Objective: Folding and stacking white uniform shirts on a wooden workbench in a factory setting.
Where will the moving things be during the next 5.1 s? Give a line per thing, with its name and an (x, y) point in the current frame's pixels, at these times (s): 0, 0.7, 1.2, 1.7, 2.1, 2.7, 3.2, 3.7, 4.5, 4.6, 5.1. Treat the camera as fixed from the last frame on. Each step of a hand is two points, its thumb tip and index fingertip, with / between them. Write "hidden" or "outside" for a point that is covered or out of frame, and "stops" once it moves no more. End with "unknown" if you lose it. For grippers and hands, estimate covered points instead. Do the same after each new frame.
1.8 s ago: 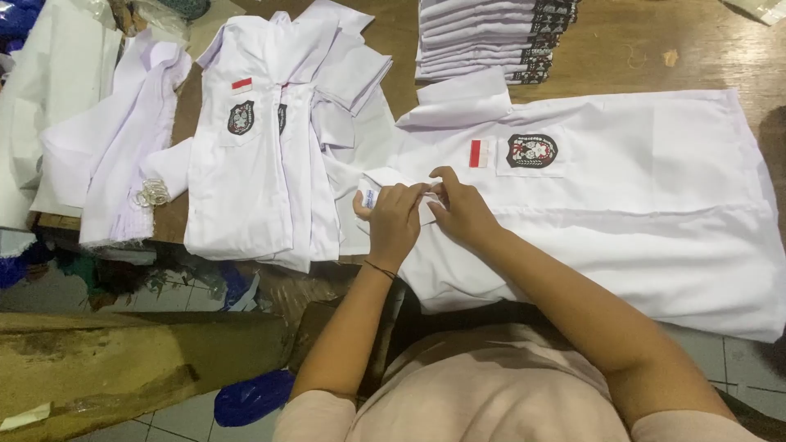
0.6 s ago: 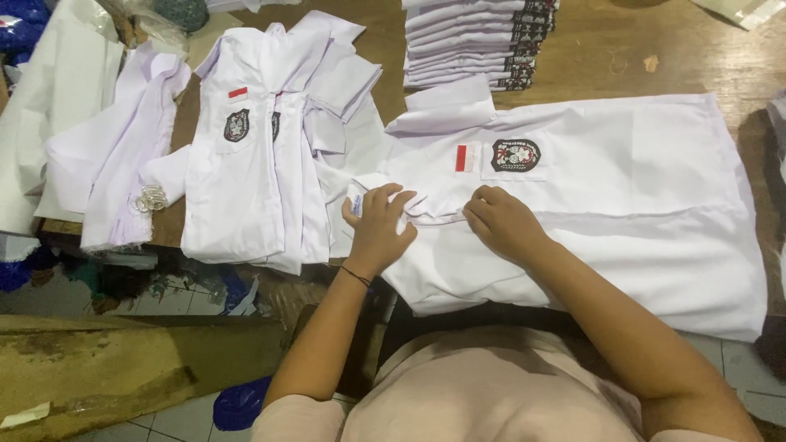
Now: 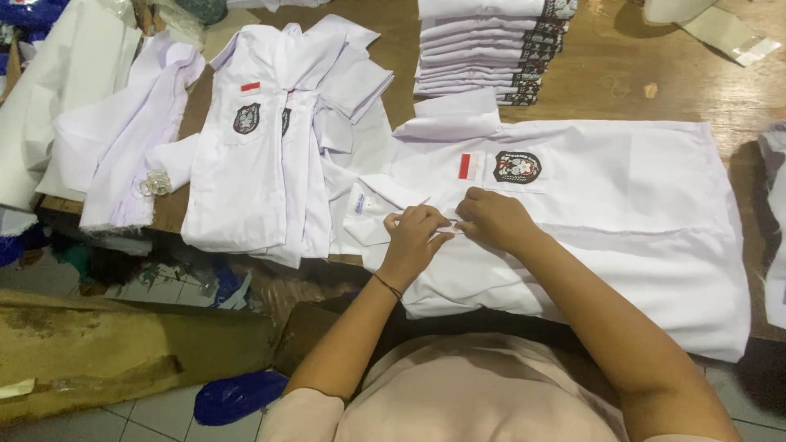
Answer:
left hand: (451, 232)/(447, 225) (451, 223)/(453, 224) (450, 222)/(453, 226) (448, 219)/(449, 223) (453, 217)/(452, 208) (449, 219)/(453, 212) (366, 210)/(370, 207) (377, 205)/(375, 207) (415, 225)/(406, 211) (417, 223)/(410, 206) (418, 219)/(414, 212)

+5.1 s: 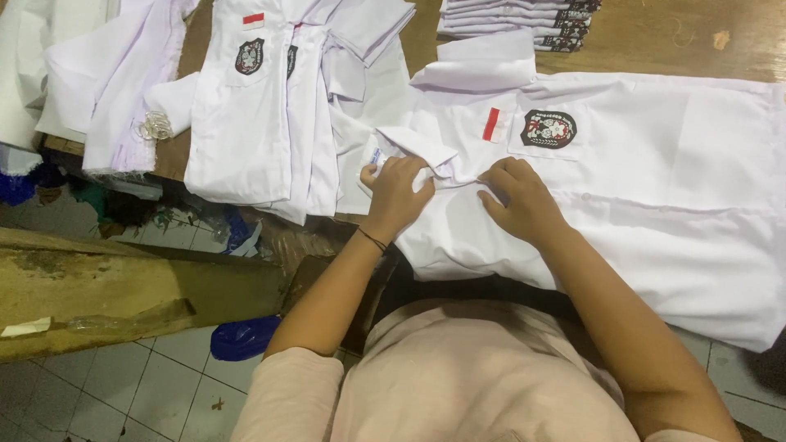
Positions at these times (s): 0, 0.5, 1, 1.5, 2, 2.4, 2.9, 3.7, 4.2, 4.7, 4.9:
left hand: (432, 180)/(428, 172) (430, 186)/(426, 174) (428, 186)/(416, 163) (425, 187)/(407, 156) (481, 198)/(500, 178) (521, 210)/(518, 204) (524, 201)/(523, 201) (528, 200)/(526, 201) (528, 198)/(526, 201) stops
right hand: (482, 193)/(483, 182) (444, 174)/(431, 171) (450, 173)/(436, 169) (458, 190)/(446, 186) (538, 197)/(535, 193) (540, 198)/(539, 190) (544, 210)/(539, 197) (541, 193)/(542, 190) (539, 193)/(535, 190) (540, 200)/(538, 194) (541, 202)/(540, 193)

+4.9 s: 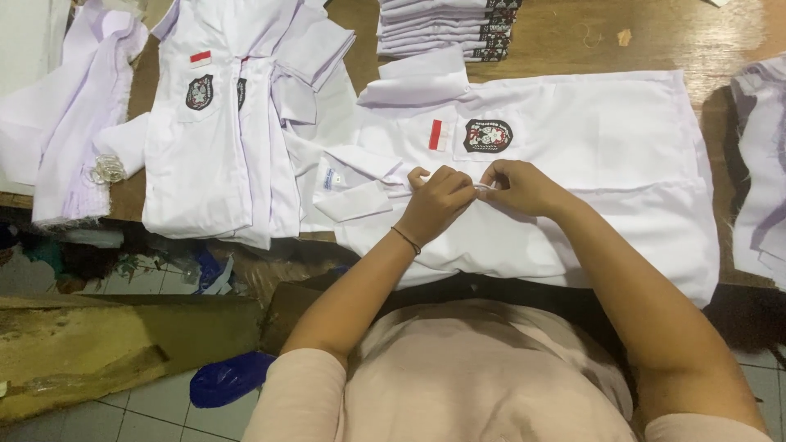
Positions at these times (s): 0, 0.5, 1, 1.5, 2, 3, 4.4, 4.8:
left hand: (470, 191)/(470, 198) (469, 190)/(470, 193) (472, 192)/(473, 188) (468, 196)/(474, 181) (468, 192)/(473, 187) (522, 202)/(523, 192) (535, 188)/(538, 193) (540, 199)/(540, 196)
right hand: (487, 196)/(486, 188) (481, 194)/(478, 187) (482, 194)/(478, 186) (484, 193)/(482, 195) (481, 188)/(485, 197) (535, 208)/(540, 204) (543, 201)/(543, 202) (541, 200)/(544, 202)

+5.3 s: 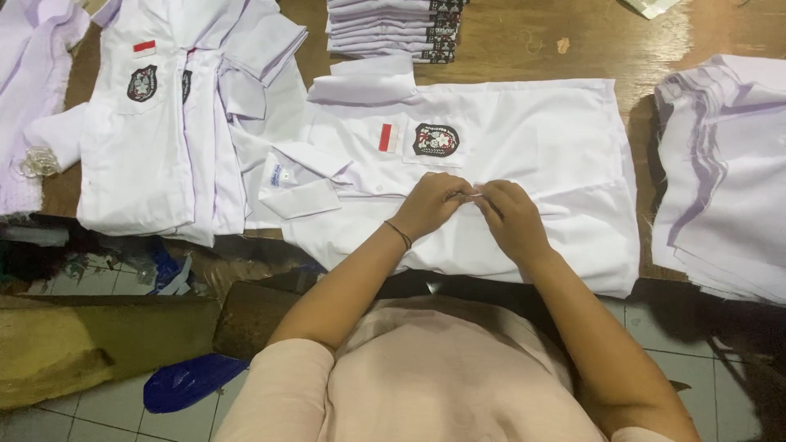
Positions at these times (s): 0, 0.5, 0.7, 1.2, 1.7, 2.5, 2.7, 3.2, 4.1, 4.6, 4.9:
left hand: (471, 197)/(473, 197) (469, 197)/(471, 194) (471, 194)/(474, 190) (467, 202)/(469, 199) (514, 203)/(522, 196) (537, 192)/(541, 193) (537, 189)/(542, 188) (544, 202)/(545, 193) (536, 195)/(534, 195) (537, 190)/(542, 189) (535, 188)/(540, 186)
right hand: (475, 197)/(482, 191) (478, 195)/(482, 200) (482, 196)/(484, 200) (488, 202)/(495, 191) (535, 224)/(539, 211) (546, 208)/(547, 206) (546, 205)/(546, 204) (542, 204)/(543, 202) (549, 197)/(552, 201) (552, 194)/(552, 201) (561, 196)/(568, 189)

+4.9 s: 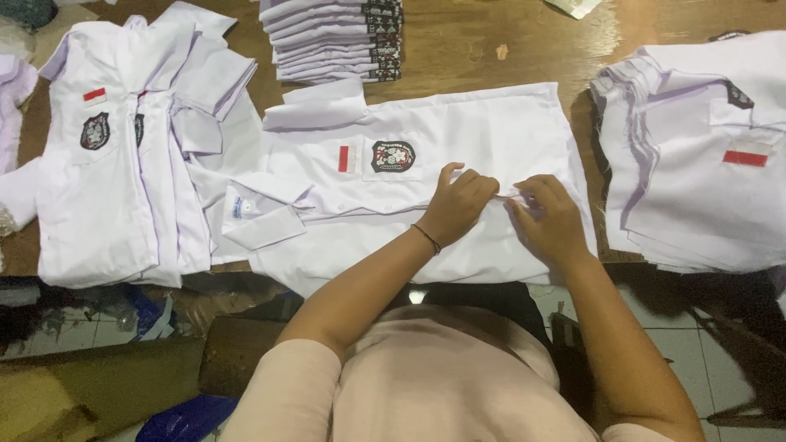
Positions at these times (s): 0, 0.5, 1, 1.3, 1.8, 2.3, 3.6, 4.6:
white uniform shirt with badge and flag patch: (415, 200) (417, 200) (420, 198) (421, 199) (414, 195) (409, 201) (410, 180) (410, 184)
left hand: (489, 192)/(493, 189) (497, 213)/(496, 207) (494, 207)/(509, 184) (475, 211)/(485, 190) (376, 217)/(381, 198) (340, 203)/(341, 180) (255, 83)/(250, 98) (269, 275)/(257, 272)
right hand: (510, 198)/(515, 190) (560, 216)/(557, 206) (578, 224)/(582, 208) (580, 184)/(578, 181) (576, 163)/(585, 164) (557, 155)/(570, 162) (532, 54)/(539, 61) (574, 227)/(588, 224)

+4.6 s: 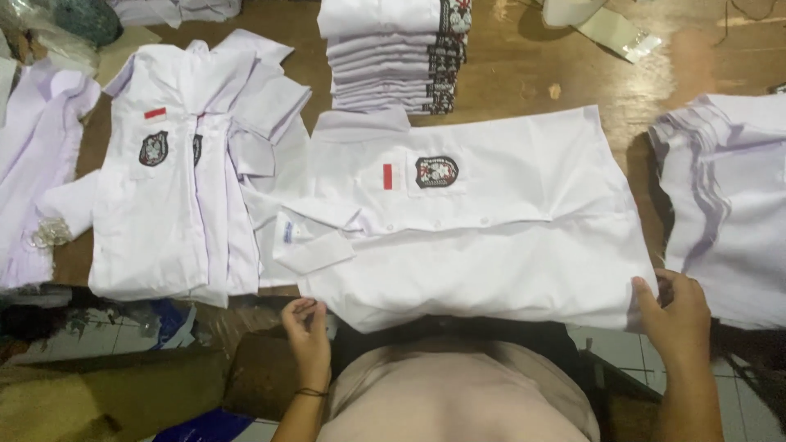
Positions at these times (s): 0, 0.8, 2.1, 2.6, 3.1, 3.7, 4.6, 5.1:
white uniform shirt with badge and flag patch: (467, 223) (473, 235) (473, 235) (476, 245) (441, 203) (450, 197) (452, 198) (453, 202)
left hand: (318, 306)/(306, 302) (336, 323)/(336, 311) (317, 346)/(319, 322) (279, 307)/(295, 284) (109, 219)/(129, 181) (319, 231)/(314, 207) (306, 309)/(307, 329) (304, 312)/(313, 322)
right hand: (639, 279)/(651, 276) (684, 315)/(684, 323) (675, 332)/(686, 310) (732, 285)/(713, 260) outside (603, 206)/(614, 187) (628, 263)/(638, 280) (621, 133)/(618, 138)

